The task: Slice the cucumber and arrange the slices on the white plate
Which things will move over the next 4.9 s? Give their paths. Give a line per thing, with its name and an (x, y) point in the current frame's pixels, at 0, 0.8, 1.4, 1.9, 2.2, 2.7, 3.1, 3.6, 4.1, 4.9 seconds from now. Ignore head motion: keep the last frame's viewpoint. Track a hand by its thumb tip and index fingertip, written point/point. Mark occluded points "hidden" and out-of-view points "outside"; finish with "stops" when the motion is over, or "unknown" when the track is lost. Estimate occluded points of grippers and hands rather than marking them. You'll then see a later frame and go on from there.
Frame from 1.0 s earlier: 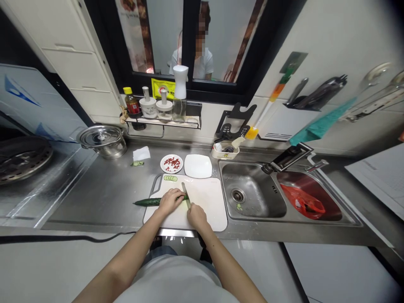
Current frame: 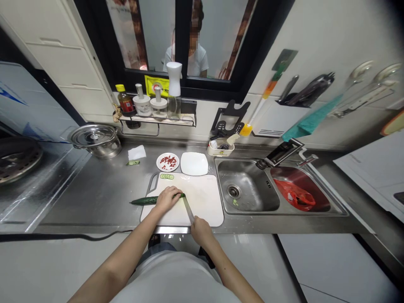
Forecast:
kitchen knife with black handle: (192, 219) (206, 208) (206, 210) (207, 210) (208, 211) (209, 212) (208, 211) (209, 210) (203, 203) (190, 201)
cucumber slice: hidden (197, 197) (193, 198) (179, 183) (174, 179) stops
left hand: (180, 194)/(182, 193) (174, 186)/(177, 184) (193, 196)/(192, 195) (176, 183)/(175, 179) (172, 178)/(170, 175) (172, 178)/(171, 177) (172, 178)/(172, 176) (172, 178)/(172, 176) (179, 191)/(178, 190) (179, 193)/(182, 192)
right hand: (196, 223)/(193, 223) (212, 213)/(209, 201) (209, 212)/(204, 200) (213, 215)/(209, 203) (213, 216)/(210, 205) (214, 217)/(210, 205) (213, 217)/(210, 206) (212, 215)/(209, 205) (205, 205)/(201, 205) (192, 203)/(189, 204)

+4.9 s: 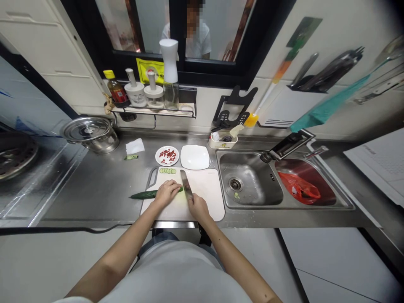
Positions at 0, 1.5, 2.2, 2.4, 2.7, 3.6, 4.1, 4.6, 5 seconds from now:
kitchen knife with black handle: (190, 196) (189, 202) (188, 201) (187, 199) (187, 200) (186, 199) (189, 208) (186, 199) (188, 204)
right hand: (192, 198)/(190, 199) (192, 204)/(190, 205) (192, 205)/(189, 205) (191, 203)/(189, 203) (191, 204)/(189, 204) (189, 203)/(187, 202) (193, 212)/(190, 211) (189, 204)/(188, 203) (191, 209)/(189, 208)

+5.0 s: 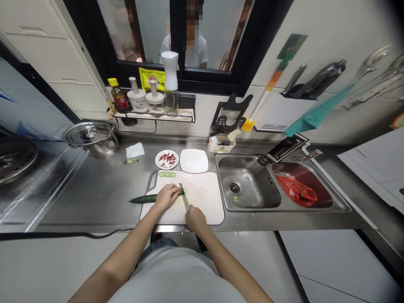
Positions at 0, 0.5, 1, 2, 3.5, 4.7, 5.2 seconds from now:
kitchen knife with black handle: (187, 207) (188, 209) (186, 205) (202, 224) hidden (205, 215) (200, 212)
cucumber slice: (185, 191) (185, 191) (185, 191) (185, 191) (179, 179) (176, 174) (175, 175)
left hand: (179, 191)/(182, 191) (179, 191)/(182, 191) (179, 192)/(182, 191) (180, 193)/(182, 189) (179, 179)/(179, 179) (175, 175)/(176, 175) (177, 190)/(178, 190)
right hand: (191, 212)/(189, 211) (191, 214)/(189, 213) (190, 210)/(188, 209) (205, 227)/(201, 228) unknown

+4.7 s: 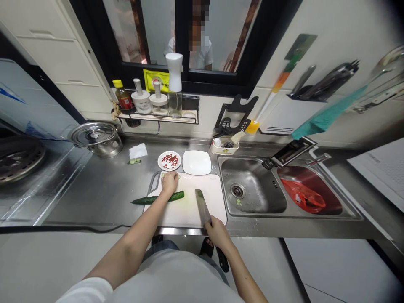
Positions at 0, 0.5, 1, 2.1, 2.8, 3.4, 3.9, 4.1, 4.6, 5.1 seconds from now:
kitchen knife with black handle: (206, 219) (202, 215) (193, 205) (189, 202) (192, 213) (191, 210) (188, 208) (190, 211) (188, 209) (188, 213)
left hand: (177, 176)/(178, 176) (179, 192)/(180, 192) (181, 195)/(182, 194) stops
right hand: (208, 221)/(204, 223) (204, 217)/(200, 218) (196, 208)/(193, 207) (192, 206)/(190, 206) (195, 216)/(192, 217) (193, 214)/(191, 213) (192, 212)/(190, 211) (192, 214)/(191, 214) (191, 213)/(190, 213) (192, 217)/(190, 216)

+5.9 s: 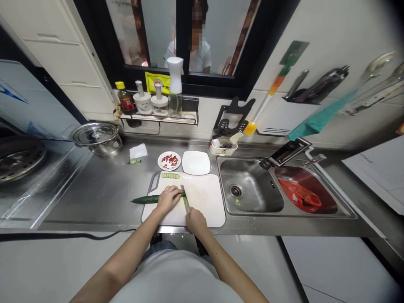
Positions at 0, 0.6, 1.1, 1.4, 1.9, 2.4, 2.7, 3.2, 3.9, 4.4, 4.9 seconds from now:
kitchen knife with black handle: (187, 209) (188, 208) (186, 200) (187, 203) (189, 210) (195, 217) (204, 211) (204, 209) (206, 212) (209, 211) (209, 209)
cucumber slice: hidden hidden hidden hidden hidden hidden (190, 192) (188, 192) (183, 184) (180, 177) (180, 177)
left hand: (181, 194)/(183, 192) (181, 194)/(184, 192) (180, 194)/(184, 192) (180, 194)/(184, 193) (181, 194)/(183, 192) (180, 194)/(183, 192) (179, 193)/(181, 191) (186, 190)/(185, 185) (180, 183)/(181, 183) (177, 175)/(178, 173) (178, 176)/(178, 176)
right hand: (191, 213)/(189, 213) (191, 214)/(190, 213) (189, 205)/(187, 204) (189, 208)/(188, 207) (192, 216)/(191, 215) (199, 218)/(196, 219) (207, 213)/(204, 211) (205, 214)/(204, 203) (209, 217)/(207, 205) (211, 215)/(208, 206) (210, 213)/(209, 205)

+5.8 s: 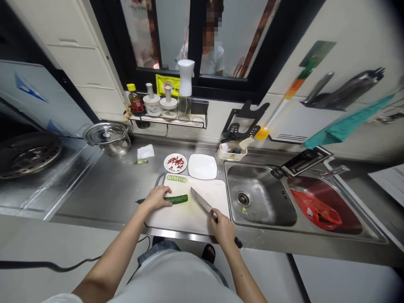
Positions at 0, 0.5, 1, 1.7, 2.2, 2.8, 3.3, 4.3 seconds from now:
long green cucumber: (162, 200) (163, 200) (144, 188) (144, 191) stops
kitchen knife with black handle: (211, 213) (208, 210) (210, 211) (209, 212) (211, 212) (213, 215) (213, 215) (203, 219)
cucumber slice: (186, 180) (186, 180) (186, 180) (186, 180) (186, 180) (185, 180) (185, 186) (183, 197)
right hand: (213, 215)/(211, 211) (210, 213)/(210, 211) (212, 214)/(212, 211) (211, 213)/(211, 210) (212, 213)/(212, 210) (214, 215)/(214, 213) (213, 215)/(213, 212) (206, 221)/(205, 223)

